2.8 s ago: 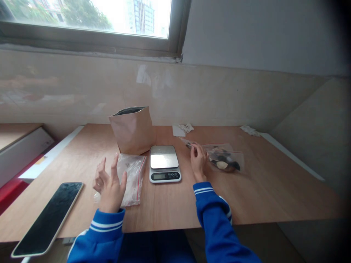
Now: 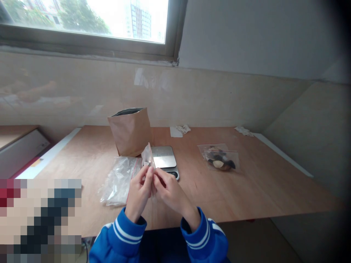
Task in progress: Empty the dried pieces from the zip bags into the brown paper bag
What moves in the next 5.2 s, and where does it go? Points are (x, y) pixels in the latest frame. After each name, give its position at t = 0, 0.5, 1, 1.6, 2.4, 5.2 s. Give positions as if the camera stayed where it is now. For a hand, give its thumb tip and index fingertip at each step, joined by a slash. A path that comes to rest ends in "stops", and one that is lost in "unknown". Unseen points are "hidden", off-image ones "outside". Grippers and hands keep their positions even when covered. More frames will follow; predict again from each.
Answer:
clear zip bag with red seal: (149, 167) (149, 177) (162, 167) (148, 168) (142, 171) (131, 180)
left hand: (154, 170)/(152, 180) (153, 174)/(147, 185) (140, 172)/(135, 188) (137, 167)/(154, 165) (135, 164)/(138, 168) (134, 179)/(126, 172)
right hand: (153, 176)/(152, 184) (155, 177)/(160, 186) (185, 160)/(186, 171) (168, 163)/(166, 168) (143, 172)/(148, 159) (126, 122)/(127, 121)

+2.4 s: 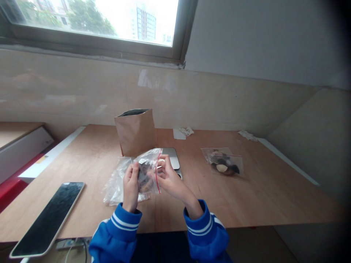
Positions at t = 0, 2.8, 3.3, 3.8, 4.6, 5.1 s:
clear zip bag with red seal: (147, 172) (135, 181) (138, 172) (140, 167) (136, 166) (134, 164)
handful of tan and dark dried pieces: hidden (133, 184) (137, 176) (139, 171) (146, 168) (149, 163)
left hand: (140, 164)/(142, 168) (137, 180)/(131, 172) (129, 175)/(134, 165) (134, 174)/(134, 167) unknown
right hand: (149, 173)/(153, 161) (132, 122)/(133, 121) (139, 150)/(131, 156) (134, 181)/(131, 172) (135, 176)/(134, 164) (142, 165)/(142, 160)

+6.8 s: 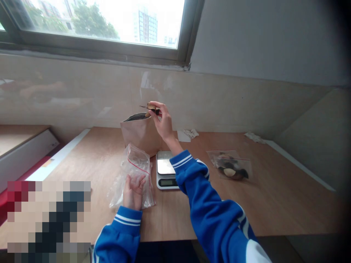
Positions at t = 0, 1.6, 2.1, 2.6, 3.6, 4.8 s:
clear zip bag with red seal: (137, 168) hidden (137, 169) (140, 168) (163, 178) (139, 188)
small tan dried piece: hidden (179, 155) (143, 114) hidden hidden hidden
right hand: (152, 110)/(150, 103) (180, 161)/(177, 155) (143, 116)/(142, 113) (146, 123)/(144, 118) (170, 190)/(176, 166) (228, 177)/(233, 174)

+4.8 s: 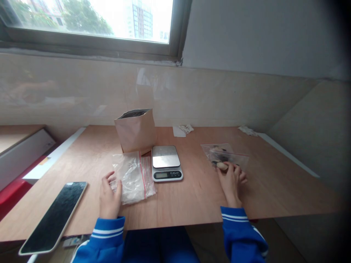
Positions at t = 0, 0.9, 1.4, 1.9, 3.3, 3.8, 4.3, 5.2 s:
clear zip bag with red seal: (228, 162) (173, 180) (166, 181) (170, 193) (155, 181) (147, 177) (143, 176) (136, 169)
handful of black and tan dried slices: hidden hidden hidden hidden hidden (146, 186) (150, 176) (150, 169)
left hand: (121, 179)/(115, 172) (163, 181)/(158, 186) (171, 187)/(172, 192) (170, 184)/(163, 198) (141, 174)/(149, 164) (128, 167)/(137, 158) (129, 165)/(134, 152) (121, 162)/(128, 154)
right hand: (220, 168)/(225, 165) (193, 168)/(187, 169) (169, 180)/(168, 190) (172, 186)/(179, 196) (150, 181)/(153, 165) (163, 172)/(156, 173) (141, 193)/(140, 177) (140, 170)/(141, 168)

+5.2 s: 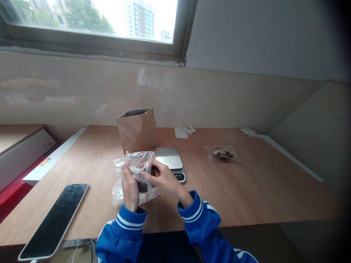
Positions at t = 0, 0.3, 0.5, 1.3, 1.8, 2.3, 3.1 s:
handful of black and tan dried slices: (154, 172) (157, 155) (158, 126) (139, 131) (137, 108) (142, 107) (138, 117)
left hand: (124, 165)/(131, 155) (125, 168)/(140, 162) (125, 172)/(137, 163) (124, 173)/(130, 164) stops
right hand: (144, 173)/(145, 171) (159, 146)/(160, 148) (163, 117)/(162, 113) (132, 128)/(131, 128) (132, 100)/(131, 99) (145, 93)/(141, 97) (128, 116)/(130, 114)

